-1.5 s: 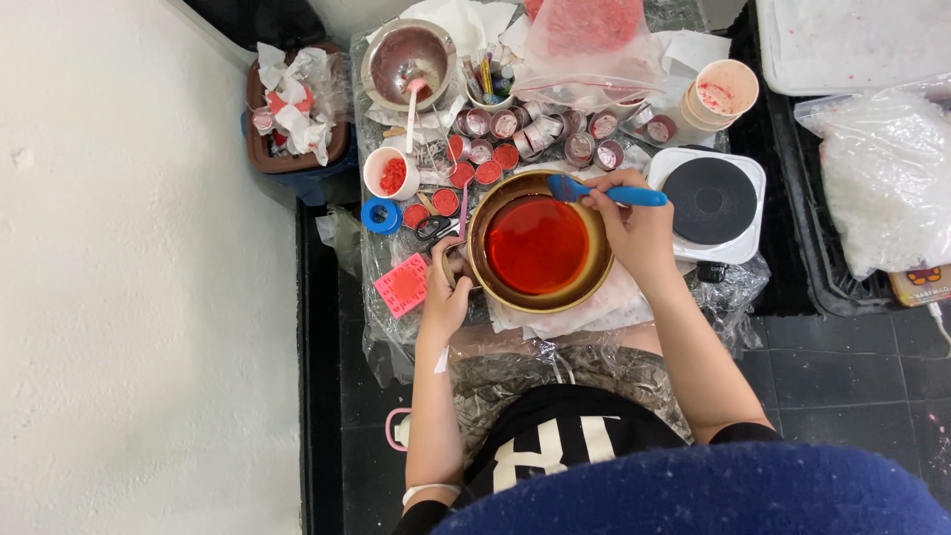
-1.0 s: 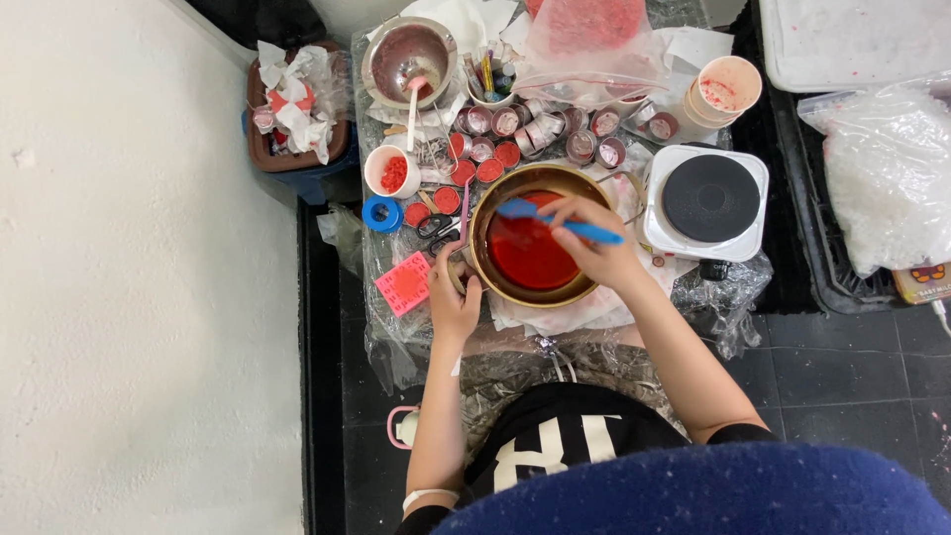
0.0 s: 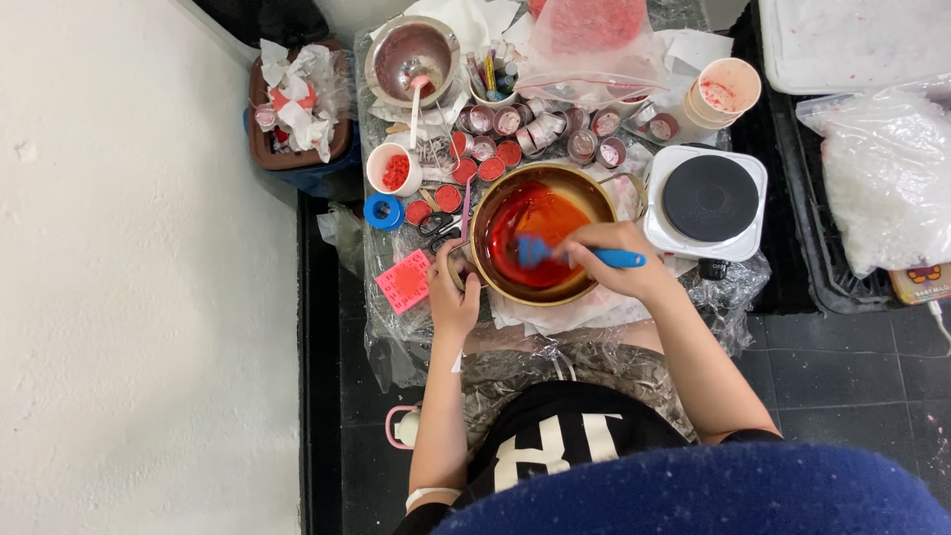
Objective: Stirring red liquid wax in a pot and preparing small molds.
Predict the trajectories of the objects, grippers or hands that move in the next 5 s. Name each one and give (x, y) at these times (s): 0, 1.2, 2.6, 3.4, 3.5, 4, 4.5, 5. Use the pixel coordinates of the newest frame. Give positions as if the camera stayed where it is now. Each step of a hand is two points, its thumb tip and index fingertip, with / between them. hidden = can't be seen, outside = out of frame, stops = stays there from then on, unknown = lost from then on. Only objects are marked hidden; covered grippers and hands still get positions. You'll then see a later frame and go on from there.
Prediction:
blue silicone spatula: (580, 254) (584, 255) (611, 238) (602, 223) (587, 243) (627, 207) (547, 195) (522, 234)
right hand: (572, 246)/(563, 254) (578, 239)/(580, 259) (606, 212)/(605, 238) (585, 211)/(589, 216) (573, 241)/(574, 245) (614, 205)/(614, 195) (539, 200)/(544, 189) (515, 247)/(512, 244)

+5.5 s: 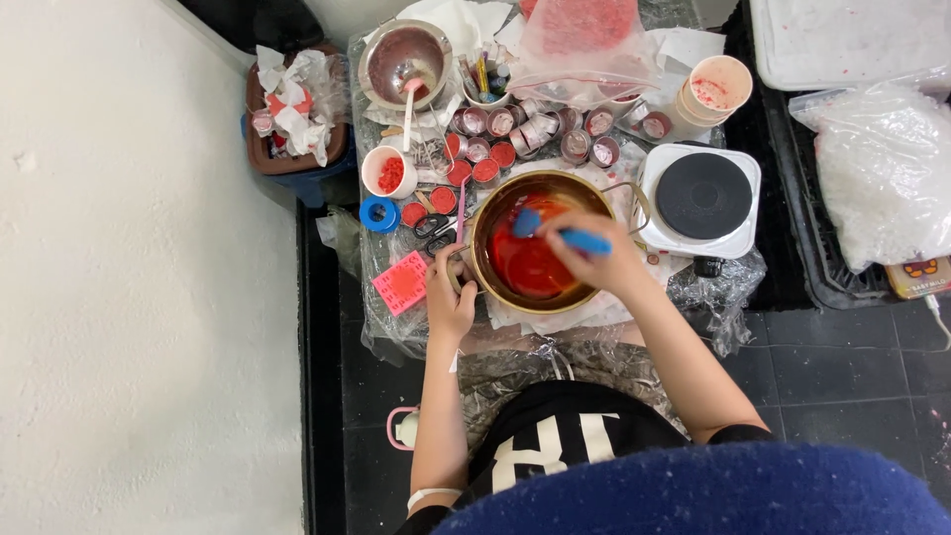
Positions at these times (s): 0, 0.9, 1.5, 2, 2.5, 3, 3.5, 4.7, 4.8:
blue silicone spatula: (562, 233) (576, 247) (611, 232) (576, 250) (591, 260) (591, 230) (578, 269) (606, 244) (616, 239)
right hand: (549, 238)/(547, 234) (553, 247)/(563, 248) (601, 196)/(597, 229) (554, 248)/(566, 249) (580, 237)/(582, 264) (566, 223)/(574, 232) (558, 253)/(565, 272) (590, 238)/(593, 232) (601, 233)/(609, 235)

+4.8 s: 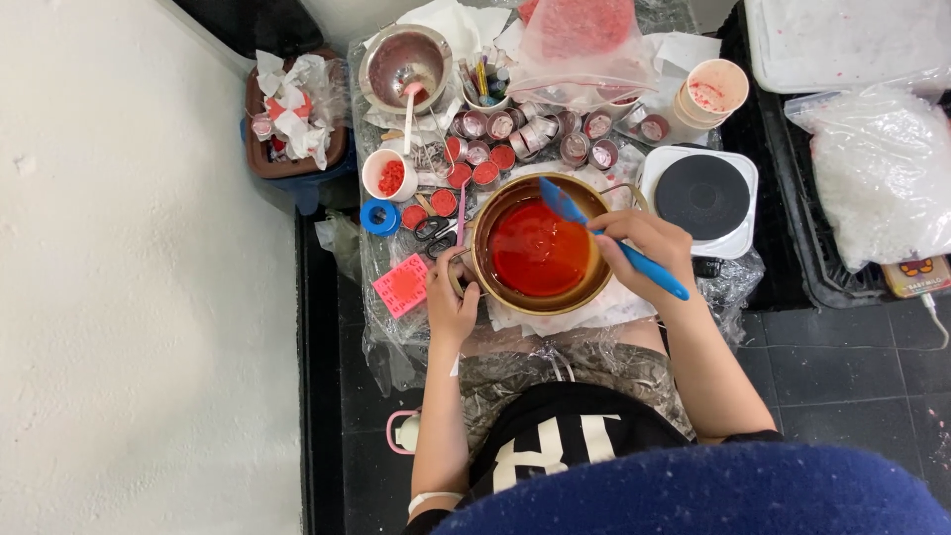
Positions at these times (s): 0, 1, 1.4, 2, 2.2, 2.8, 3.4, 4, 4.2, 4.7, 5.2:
blue silicone spatula: (611, 239) (609, 258) (607, 267) (584, 265) (590, 244) (603, 252) (581, 262) (590, 271) (578, 256) (569, 258) (572, 263)
left hand: (472, 285)/(461, 249) (474, 284)/(464, 248) (474, 282)/(464, 248) (474, 282)/(464, 247) (475, 283)/(464, 247) (475, 284)/(465, 249) (476, 284)/(465, 247) (475, 283)/(464, 248) (476, 282)/(465, 248) (432, 253)/(424, 234) (411, 252)/(417, 236)
right hand: (596, 234)/(604, 236) (601, 230)/(600, 251) (597, 245)/(595, 259) (567, 257)/(589, 263) (579, 234)/(598, 245) (581, 238)/(596, 250) (561, 262)/(577, 265) (573, 266)/(586, 266) (563, 273)/(571, 257) (583, 261)/(560, 255) (568, 255)/(557, 247)

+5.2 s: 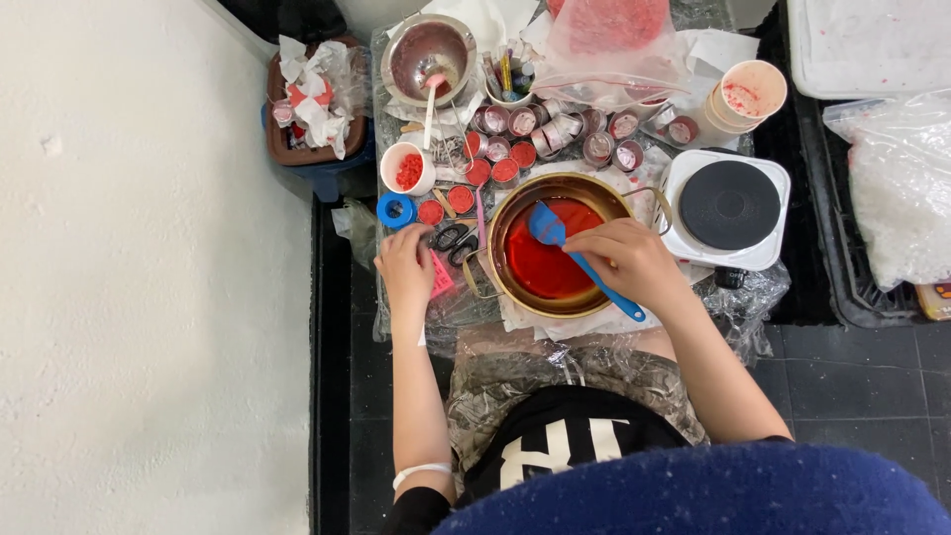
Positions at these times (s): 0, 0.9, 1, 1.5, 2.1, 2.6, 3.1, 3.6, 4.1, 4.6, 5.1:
black scissors: (452, 236) (452, 236) (452, 236) (452, 236) (458, 249) (459, 247) (455, 212) (460, 222) stops
thin pink craft tool: (481, 217) (481, 217) (481, 217) hidden hidden hidden hidden hidden (531, 236) (603, 216) (588, 218)
left hand: (424, 244)/(430, 229) (460, 227)/(471, 222) (461, 226)/(470, 219) (453, 238)/(460, 234) (459, 263)/(455, 249) (456, 257)/(454, 245) (447, 219)/(443, 204) (458, 259)/(454, 258) (521, 253)/(518, 243) (513, 191)/(493, 169) (496, 183)/(480, 152)
right hand: (581, 255)/(571, 246) (581, 257)/(570, 249) (583, 255)/(572, 249) (583, 257)/(572, 249) (581, 256)/(570, 249) (581, 256)/(570, 251) (582, 255)/(571, 250) (580, 257)/(569, 250) (548, 248)/(543, 236) (622, 233)/(606, 219) (609, 234)/(596, 222)

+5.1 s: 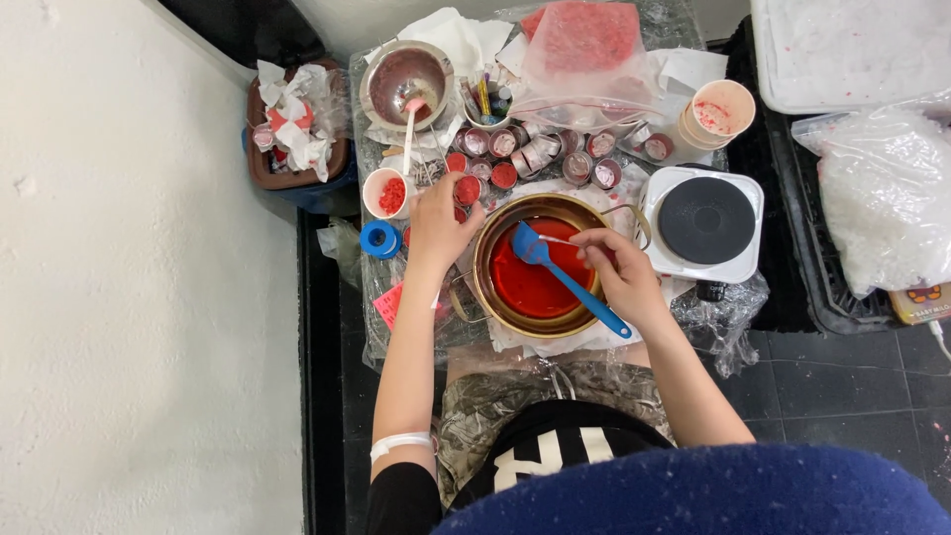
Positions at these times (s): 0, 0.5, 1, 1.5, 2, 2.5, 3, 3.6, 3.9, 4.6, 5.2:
thin pink craft tool: (565, 242) (581, 231) (577, 236) (598, 226) (595, 231) (594, 236) (569, 246) (555, 257) stops
small metal cup of red wax: (467, 190) (526, 256) (530, 250) (492, 247) (498, 262) (529, 280) (502, 266) (502, 270) (505, 272) stops
left hand: (478, 205)/(461, 175) (522, 270)/(526, 244) (522, 258)/(527, 241) (506, 260)/(481, 231) (513, 267)/(503, 239) (524, 266)/(541, 253) (532, 271)/(519, 239) (540, 274)/(521, 237) (542, 278)/(523, 244) stops
right hand: (590, 251)/(576, 240) (539, 277)/(579, 259) (541, 274)/(549, 240) (554, 271)/(583, 255) (555, 269)/(582, 261) (557, 274)/(583, 268) (578, 262)/(568, 235) (565, 268)/(560, 259) stops

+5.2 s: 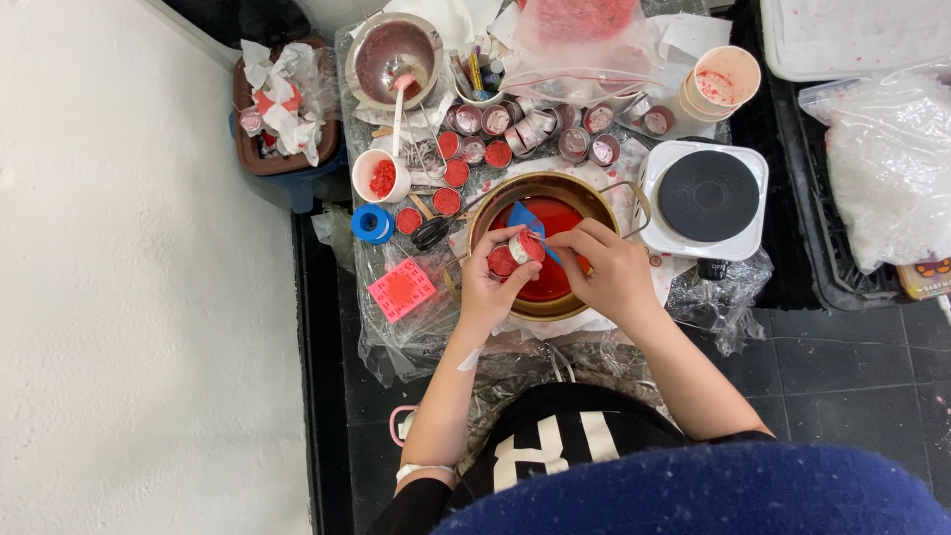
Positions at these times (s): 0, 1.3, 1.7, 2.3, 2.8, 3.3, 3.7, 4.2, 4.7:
left hand: (537, 264)/(523, 231) (540, 267)/(523, 231) (539, 265)/(524, 230) (528, 253)/(521, 224) (526, 252)/(519, 220) (534, 261)/(521, 223) (519, 256)/(524, 233) stops
right hand: (558, 249)/(553, 242) (562, 247)/(553, 239) (561, 245)/(552, 238) (559, 242)/(554, 231) (569, 247)/(553, 221) (555, 249)/(546, 243) stops

